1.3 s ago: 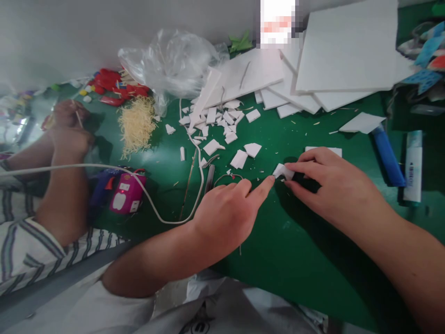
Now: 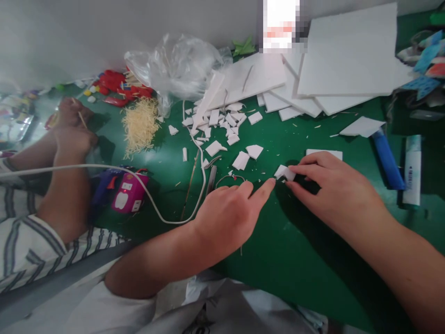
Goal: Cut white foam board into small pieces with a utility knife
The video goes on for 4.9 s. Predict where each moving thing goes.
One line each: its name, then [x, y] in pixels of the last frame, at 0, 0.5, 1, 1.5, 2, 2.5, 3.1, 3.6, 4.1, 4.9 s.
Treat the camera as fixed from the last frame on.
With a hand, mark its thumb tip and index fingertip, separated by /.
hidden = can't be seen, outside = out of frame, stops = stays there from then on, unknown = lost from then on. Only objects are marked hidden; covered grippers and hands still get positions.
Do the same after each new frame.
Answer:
small white foam piece: [284, 173] [284, 172] [284, 172] [282, 168] [277, 186] [278, 191] [279, 205] hidden hidden hidden
left hand: [247, 201]/[269, 181] [241, 199]/[268, 180] [240, 205]/[263, 186] [271, 191]/[260, 190] [274, 191]/[268, 193] [271, 193]/[272, 193] [270, 206]/[273, 209] [211, 135]/[209, 126] [223, 160]/[216, 168] [212, 155]/[211, 151]
right hand: [292, 176]/[288, 174] [291, 177]/[286, 174] [290, 177]/[289, 176] [293, 175]/[284, 168] [287, 185]/[277, 172] [287, 188]/[279, 190] [283, 207]/[283, 209] [317, 160]/[315, 148] [320, 165]/[319, 151] [320, 166]/[315, 155]

